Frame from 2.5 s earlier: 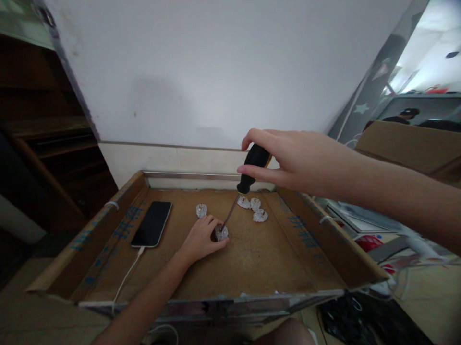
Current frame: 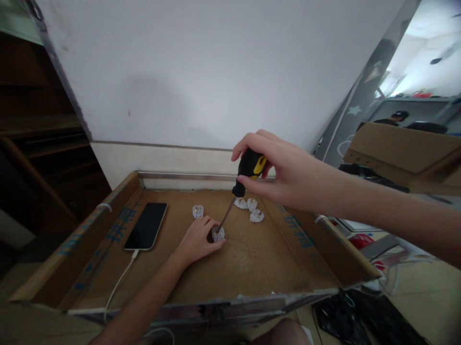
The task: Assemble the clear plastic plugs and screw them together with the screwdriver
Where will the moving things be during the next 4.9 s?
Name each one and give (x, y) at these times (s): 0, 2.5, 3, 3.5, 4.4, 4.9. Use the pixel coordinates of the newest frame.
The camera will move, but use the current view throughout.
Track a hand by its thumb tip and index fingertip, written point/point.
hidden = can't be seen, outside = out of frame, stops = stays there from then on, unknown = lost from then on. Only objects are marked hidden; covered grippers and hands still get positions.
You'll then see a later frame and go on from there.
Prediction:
black and yellow screwdriver: (238, 190) (256, 239) stops

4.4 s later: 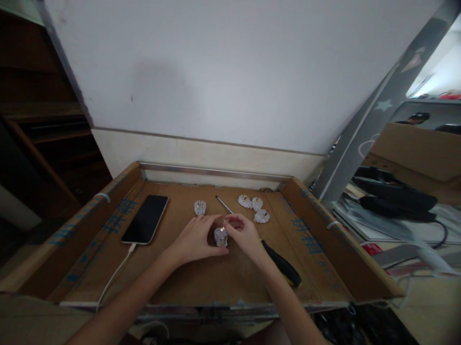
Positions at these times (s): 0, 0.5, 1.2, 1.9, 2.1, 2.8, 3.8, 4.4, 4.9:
small brass plug pin: hidden (220, 212) (216, 220) (216, 221) (216, 221) hidden hidden (218, 219) hidden
left hand: (224, 250)/(223, 218) (217, 220)/(219, 217) (212, 220)/(216, 215) (212, 215)/(216, 209) (214, 214)/(218, 210) (216, 217)/(223, 215) (217, 219)/(227, 217) (212, 220)/(213, 218) (218, 219)/(223, 216)
right hand: (223, 223)/(225, 220) (222, 216)/(221, 209) (236, 210)/(237, 207) (228, 213)/(227, 208) (228, 212)/(224, 208) (227, 213)/(220, 212) (226, 214)/(221, 216) (234, 210)/(230, 207) (231, 212)/(226, 209)

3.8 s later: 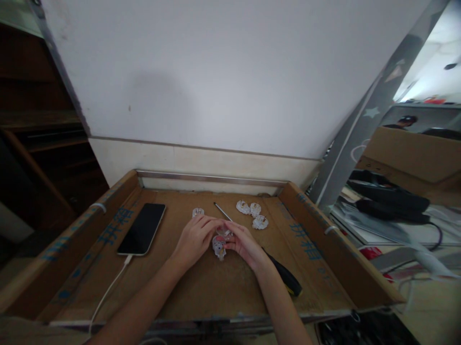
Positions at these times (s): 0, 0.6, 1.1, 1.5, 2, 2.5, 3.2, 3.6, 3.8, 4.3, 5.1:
clear plastic plug cover: (224, 232) (229, 224) (226, 224) (226, 226) (226, 226) (227, 227) (232, 224) (230, 224) (230, 224) (225, 225) (222, 226)
left hand: (215, 228)/(226, 225) (210, 228)/(211, 227) (216, 227)/(221, 225) (216, 227)/(220, 226) (217, 228)/(220, 227) (218, 231)/(226, 223) (221, 238)/(225, 235) (225, 248)/(227, 246) (224, 247)/(225, 246) (209, 217)/(213, 215) (210, 221)/(216, 217)
right hand: (224, 223)/(219, 224) (232, 218)/(228, 215) (229, 220)/(224, 217) (229, 220)/(226, 219) (226, 219)/(227, 223) (227, 218)/(231, 225) (234, 216)/(237, 225) (233, 217)/(230, 218) (232, 218)/(229, 218) (228, 219)/(226, 220) (228, 220)/(226, 220)

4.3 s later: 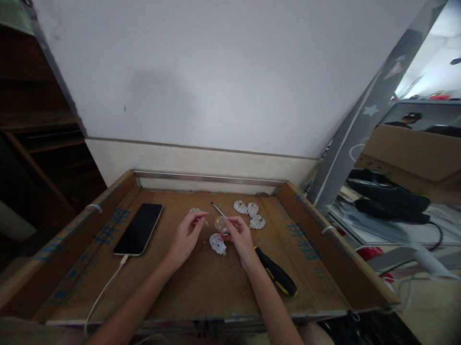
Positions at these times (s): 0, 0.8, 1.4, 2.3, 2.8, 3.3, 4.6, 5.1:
white plastic plug base: (218, 244) (218, 244) (218, 244) (218, 244) (218, 244) (218, 244) (211, 224) (211, 223)
left hand: (203, 217)/(208, 215) (205, 221)/(211, 217) (211, 225)/(211, 223) (211, 226)/(215, 224) (210, 226)/(216, 223) (209, 223)/(211, 213) (212, 234)/(210, 216) (211, 234)/(211, 214)
right hand: (224, 218)/(221, 219) (222, 220)/(222, 220) (220, 224)/(216, 218) (219, 223)/(216, 218) (218, 224)/(214, 218) (221, 222)/(215, 219) (222, 221)/(221, 216) (217, 227)/(214, 218)

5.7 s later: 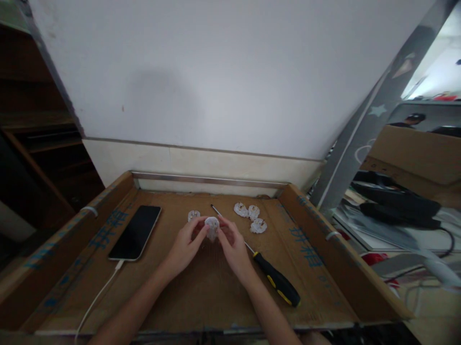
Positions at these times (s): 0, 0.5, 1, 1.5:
left hand: (209, 226)/(212, 221) (208, 228)/(211, 223) (209, 228)/(213, 219) (202, 221)/(205, 213)
right hand: (217, 228)/(215, 217) (216, 229)/(214, 224) (218, 228)/(215, 224) (227, 252)/(232, 229)

